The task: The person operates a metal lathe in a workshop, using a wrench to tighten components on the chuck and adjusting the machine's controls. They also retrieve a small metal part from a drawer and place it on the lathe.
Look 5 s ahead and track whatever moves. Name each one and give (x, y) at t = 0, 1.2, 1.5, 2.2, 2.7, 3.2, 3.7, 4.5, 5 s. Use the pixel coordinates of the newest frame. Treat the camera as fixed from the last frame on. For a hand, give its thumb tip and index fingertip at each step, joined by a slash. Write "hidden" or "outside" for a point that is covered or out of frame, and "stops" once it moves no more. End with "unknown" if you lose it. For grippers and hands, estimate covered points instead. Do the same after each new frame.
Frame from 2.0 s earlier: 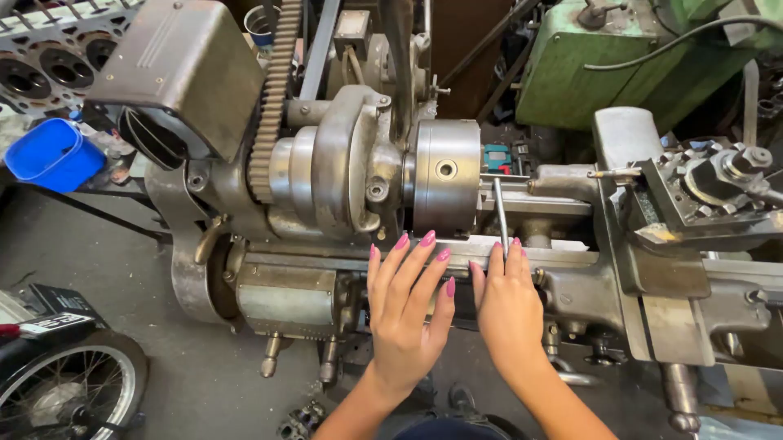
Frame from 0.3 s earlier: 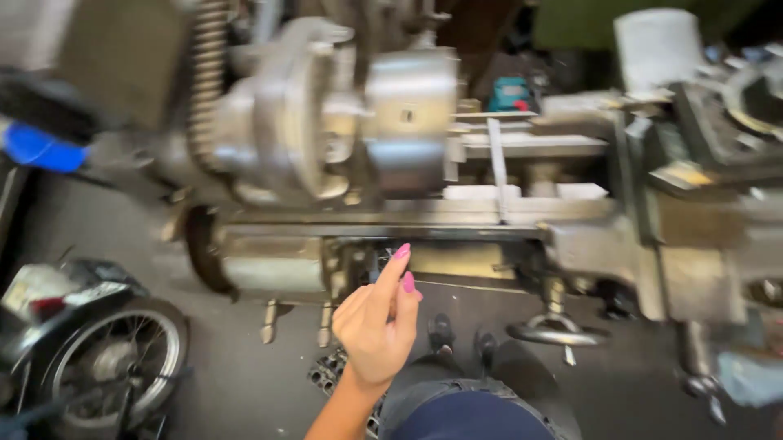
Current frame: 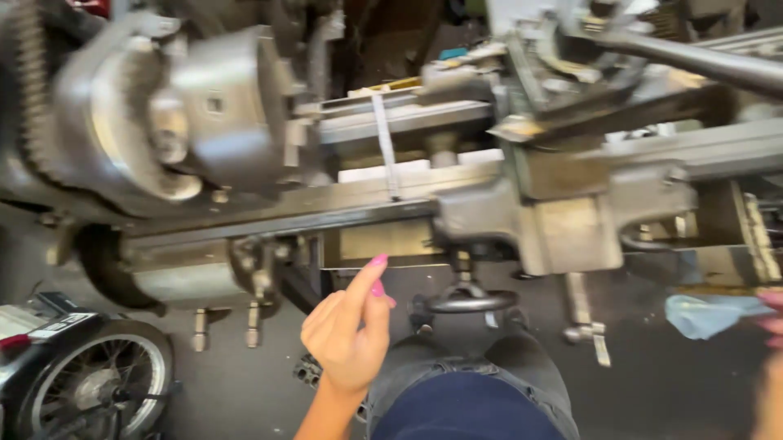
steel engine valve: hidden hidden hidden (634, 207) (634, 207) (634, 207) (646, 210) (668, 216) outside
left hand: (365, 280)/(377, 263) (594, 438)/outside outside (675, 375)/(688, 354) (620, 269)/(622, 249) (625, 256)/(617, 256) (674, 294)/(681, 281) (726, 326)/(745, 314) outside
right hand: (774, 327)/(761, 295) outside (749, 262)/(736, 245) (693, 258)/(666, 260) (686, 267)/(666, 262) (688, 256)/(672, 252) (570, 196)/(574, 197) (683, 221)/(668, 209) outside

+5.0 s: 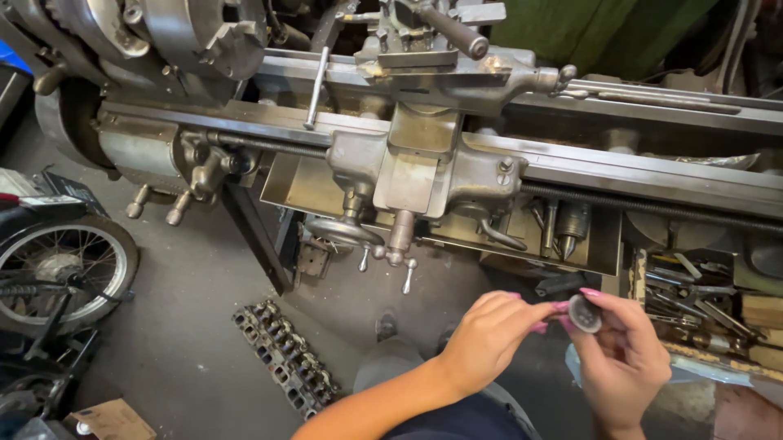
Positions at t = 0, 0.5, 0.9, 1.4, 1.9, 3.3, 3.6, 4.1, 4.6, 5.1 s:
steel engine valve: (573, 314) (526, 324) (487, 344) (287, 227) (348, 139) (283, 264) (398, 319) (473, 353) (567, 324) (748, 301)
left hand: (537, 323)/(557, 306) (506, 339)/(516, 328) (471, 351)/(466, 336) (245, 228)/(268, 194) (175, 205)/(181, 195) (292, 277)/(302, 267) (398, 317)/(399, 310) (461, 344)/(471, 337) (553, 315)/(561, 317) (744, 302)/(753, 305)
right hand: (566, 314)/(593, 294) (530, 324)/(549, 313) (508, 343)/(503, 328) (318, 259)/(286, 215) (352, 131)/(357, 106) (285, 310)/(306, 274) (410, 361)/(418, 325) (529, 302)/(545, 272) (606, 309)/(609, 297) outside

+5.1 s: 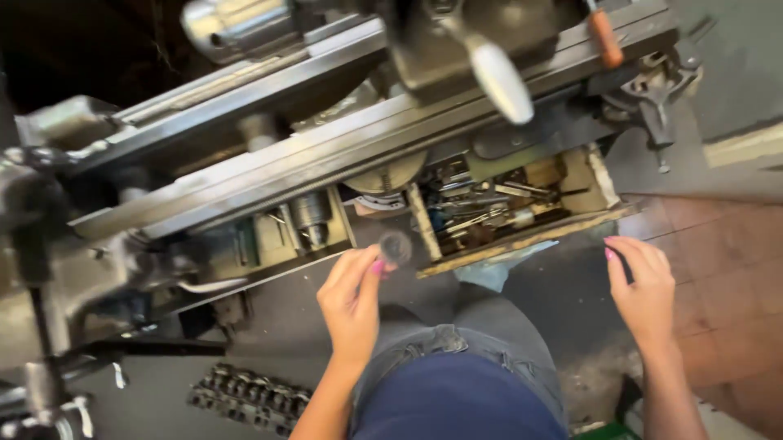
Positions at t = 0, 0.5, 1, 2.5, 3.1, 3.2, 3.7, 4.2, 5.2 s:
steel engine valve: (387, 253) (435, 258) (430, 284) (430, 277) (432, 280) (431, 281) (413, 296) (455, 339) outside
brown wooden block: (547, 171) (547, 171) (546, 166) (611, 191) (612, 193) (609, 194) (602, 195) (522, 178) hidden
left hand: (376, 261)/(390, 256) (426, 274)/(433, 260) (426, 291)/(426, 285) (421, 287)/(427, 279) (426, 291)/(431, 283) (425, 292)/(430, 283) (407, 308)/(410, 298) (449, 349)/(452, 336) outside
right hand: (611, 253)/(606, 244) (656, 213)/(643, 206) (538, 201)/(523, 187) (617, 209)/(622, 176) (617, 208)/(625, 177) (613, 208)/(620, 178) (604, 204)/(613, 176) (517, 174)/(531, 165) outside

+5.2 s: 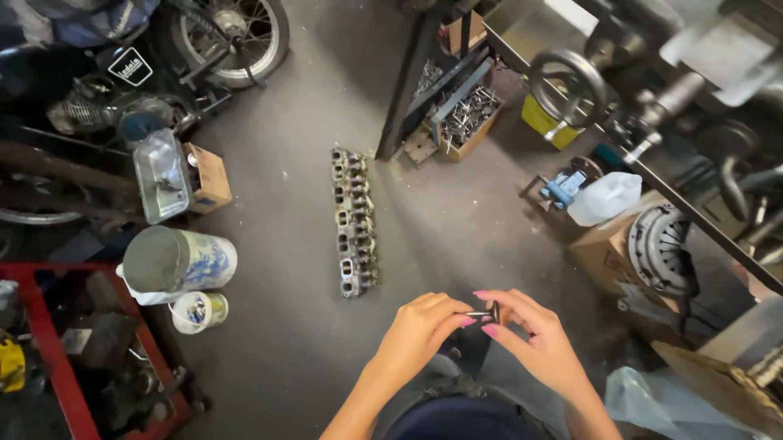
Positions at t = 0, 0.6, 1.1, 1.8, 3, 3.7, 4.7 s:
steel engine valve: (475, 314) (453, 92) outside outside (552, 60) hidden hidden
left hand: (468, 319)/(471, 316) (444, 103)/(451, 83) outside outside (543, 58)/(540, 62) outside outside
right hand: (488, 325)/(477, 298) (461, 110)/(464, 87) outside outside outside outside outside

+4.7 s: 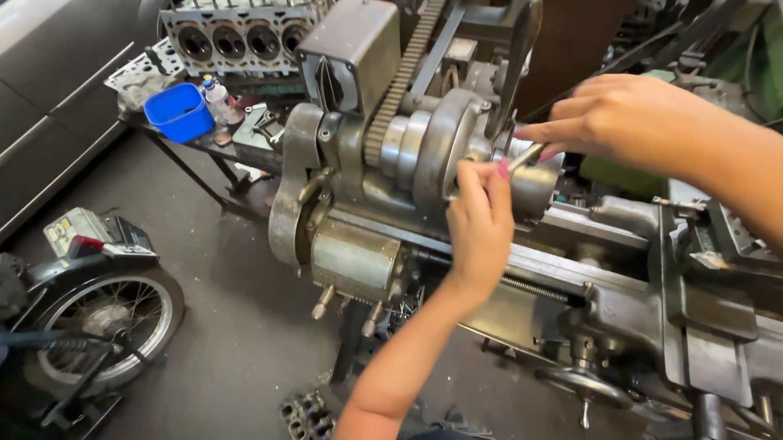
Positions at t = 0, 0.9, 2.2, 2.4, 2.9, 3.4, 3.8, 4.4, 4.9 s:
T-handle chuck key: (529, 155) (479, 113) (490, 140) (534, 144) (538, 147) (544, 150) (538, 148) (545, 152) (538, 145)
left hand: (498, 172)/(495, 181) (434, 90)/(456, 76) (432, 135)/(435, 102) (471, 164)/(465, 126) (464, 183)/(470, 133) (451, 192)/(437, 144) (470, 190)/(474, 152) (476, 231)/(475, 199) (530, 314)/(524, 311)
right hand: (568, 150)/(522, 133) (479, 140)/(490, 117) (462, 184)/(478, 139) (493, 107)/(500, 103) (607, 195)/(599, 199) (489, 127)/(500, 122) (592, 160)/(634, 155) (482, 112)/(486, 92) (566, 157)/(543, 73)

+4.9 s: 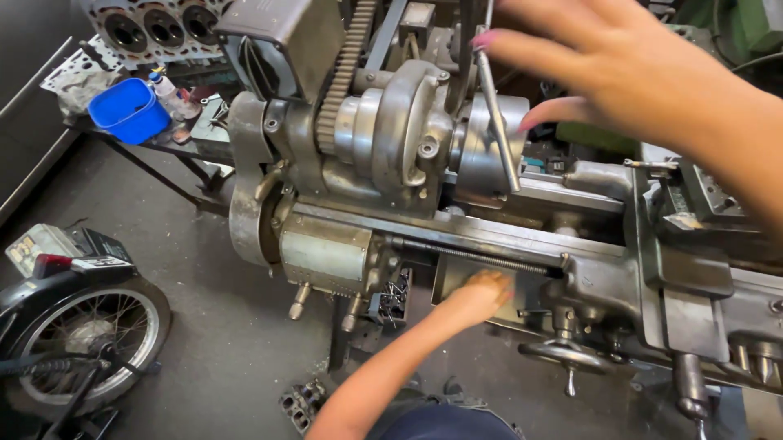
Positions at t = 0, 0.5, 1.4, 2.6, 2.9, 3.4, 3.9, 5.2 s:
T-handle chuck key: (497, 120) (496, 135) (508, 111) (519, 105) (508, 135) (505, 117) (504, 127) (505, 117)
steel engine valve: hidden hidden (500, 309) (483, 288) (485, 295) (488, 286) (483, 288) (484, 282)
left hand: (511, 291)/(506, 288) (515, 271)/(515, 269) (481, 312)/(493, 304) (457, 294)/(469, 286) (463, 299)/(471, 296) (466, 291)/(474, 284) (462, 289)/(469, 288) (465, 284)/(470, 287)
right hand: (526, 131)/(491, 39) (555, 89)/(520, 73) (546, 183)/(493, 174) (475, 162)/(486, 175) (469, 69)/(501, 57) (501, 199)/(545, 187) (487, 76)/(541, 73) (574, 176)/(557, 174)

